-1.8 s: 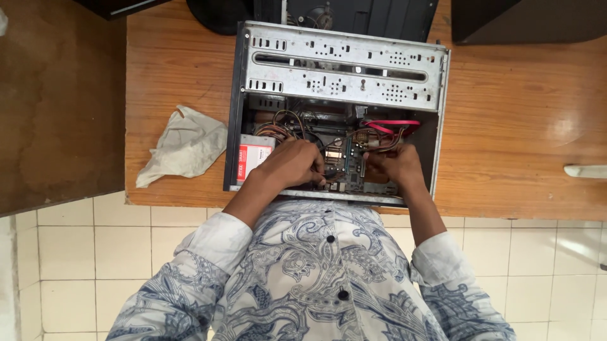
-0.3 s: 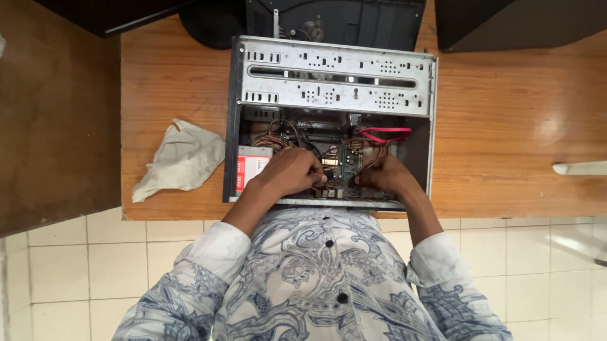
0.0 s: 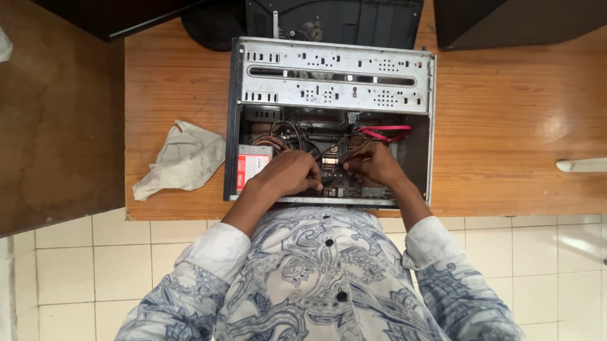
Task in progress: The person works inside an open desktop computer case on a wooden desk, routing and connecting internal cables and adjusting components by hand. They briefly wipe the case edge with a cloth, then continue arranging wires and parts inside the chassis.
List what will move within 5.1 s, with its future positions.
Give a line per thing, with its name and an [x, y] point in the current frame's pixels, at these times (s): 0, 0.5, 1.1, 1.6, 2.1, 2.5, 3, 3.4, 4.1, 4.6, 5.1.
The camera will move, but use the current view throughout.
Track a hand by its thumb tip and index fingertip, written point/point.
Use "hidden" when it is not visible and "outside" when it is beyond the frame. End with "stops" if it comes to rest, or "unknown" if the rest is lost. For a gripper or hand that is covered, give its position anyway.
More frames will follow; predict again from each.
multicolored power cable bundle: [313, 152] [312, 148] [313, 150] [313, 150] [317, 148] [304, 142] [344, 153] [334, 153] [333, 154] [327, 154] [308, 151]
red SATA cable: [384, 131] [384, 131] [384, 131] [382, 140] [381, 142] [383, 142] [376, 142] [369, 138] [394, 147] [385, 144] [385, 144]
left hand: [320, 188]/[315, 182] [314, 191]/[314, 186] [319, 171]/[321, 169] [322, 165]/[321, 164] [320, 141]/[315, 145] [339, 162]/[341, 156] [350, 160]/[347, 151] [332, 166]/[331, 159] [337, 171]/[329, 161] [332, 162]/[326, 158] [300, 140]/[301, 129]
right hand: [346, 167]/[345, 161] [351, 165]/[352, 157] [364, 168]/[362, 169] [374, 182]/[371, 180] [379, 169]/[389, 156] [376, 158]/[388, 155] [382, 151]/[383, 140] [368, 160]/[368, 153] [367, 148]/[360, 148] [347, 159]/[349, 152] [348, 151]/[348, 141]

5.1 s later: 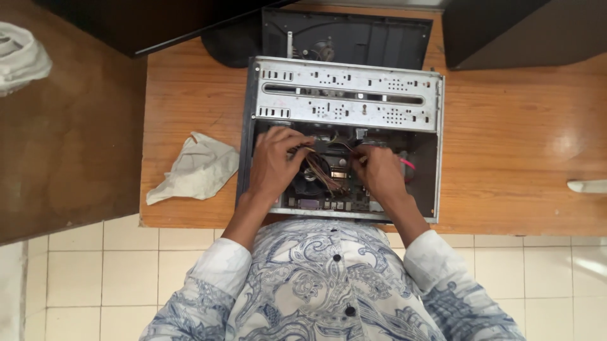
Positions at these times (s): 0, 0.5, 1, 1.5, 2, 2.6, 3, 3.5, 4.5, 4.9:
multicolored power cable bundle: [316, 161] [310, 160] [303, 156] [304, 157] [306, 159] [310, 160] stops
left hand: [309, 150]/[309, 140] [299, 149]/[302, 140] [292, 148]/[293, 138] [295, 150]/[302, 140] [298, 150]/[303, 140] [304, 149]/[303, 142] [297, 151]/[304, 144] stops
right hand: [355, 162]/[354, 152] [343, 154]/[341, 146] [332, 135]/[332, 138] [345, 124]/[337, 114] [341, 120]/[338, 116] [335, 133]/[341, 132] [330, 129]/[332, 121] [325, 133]/[333, 121] [340, 131]/[346, 124] [336, 132]/[343, 130]

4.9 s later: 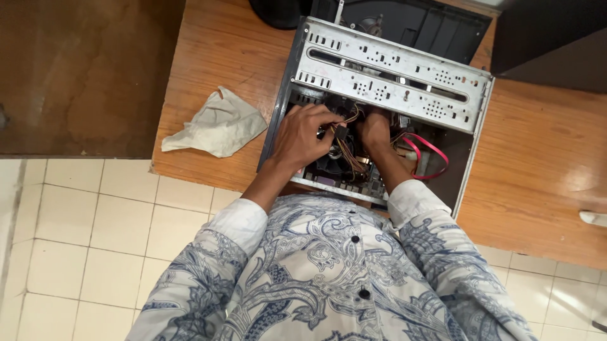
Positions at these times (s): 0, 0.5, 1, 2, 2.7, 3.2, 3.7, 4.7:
right hand: [359, 124]/[366, 123] [358, 124]/[366, 112] [351, 128]/[354, 124] [352, 128]/[349, 125] [351, 127]/[348, 123] [353, 126]/[349, 126] [355, 125]/[351, 123] [357, 128]/[364, 114]

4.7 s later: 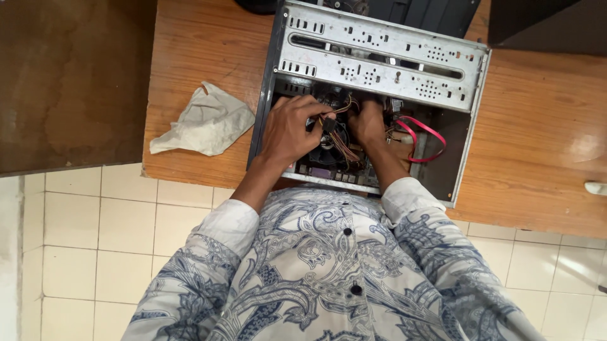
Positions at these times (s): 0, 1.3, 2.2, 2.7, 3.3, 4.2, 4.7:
right hand: [351, 113]/[357, 98] [347, 118]/[353, 103] [354, 113]/[360, 107] [352, 112]/[357, 99] [351, 116]/[358, 110] stops

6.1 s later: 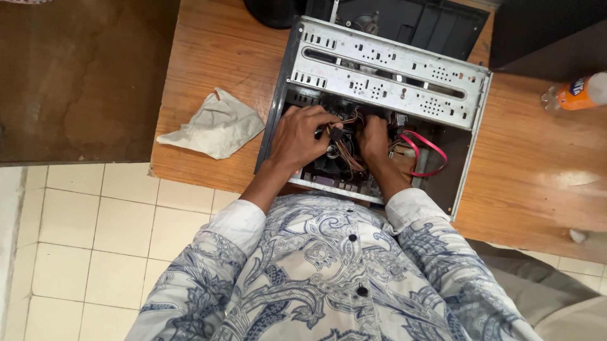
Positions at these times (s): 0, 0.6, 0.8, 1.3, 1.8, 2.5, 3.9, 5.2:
multicolored power cable bundle: [340, 141] [339, 141] [339, 141] [339, 140] [339, 140] [341, 141] [345, 138] [353, 149]
red SATA cable: [423, 149] [423, 149] [423, 149] [423, 149] [423, 149] [423, 149] [433, 145] [427, 137]
left hand: [326, 132]/[338, 124] [325, 132]/[337, 124] [325, 131]/[337, 125] [325, 131]/[336, 124] [328, 131]/[337, 124] [328, 131]/[339, 125] [326, 124]/[339, 116] [360, 162]/[354, 145]
right hand: [361, 128]/[362, 122] [360, 128]/[360, 115] [360, 125]/[362, 116] [361, 123]/[367, 115] [359, 122]/[362, 114] [359, 129]/[356, 119] [419, 157]/[414, 159] [363, 170]/[360, 157]

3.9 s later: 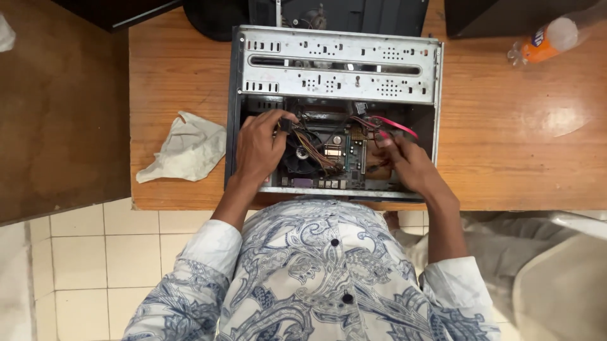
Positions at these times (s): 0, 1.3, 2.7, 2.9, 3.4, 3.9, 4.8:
multicolored power cable bundle: [303, 140] [318, 148] [322, 121] [323, 121] [323, 126] [322, 129] [312, 134]
left hand: [282, 130]/[292, 119] [325, 160]/[316, 144] [323, 155]/[308, 159] [324, 156]/[308, 160] [325, 157]/[310, 161] [324, 159]/[309, 163] [320, 169]/[304, 166]
right hand: [386, 142]/[384, 144] [334, 166]/[329, 153] [354, 138]/[363, 129] [354, 140]/[359, 131] [356, 145]/[356, 138] [366, 143]/[369, 137] [341, 151]/[333, 145]

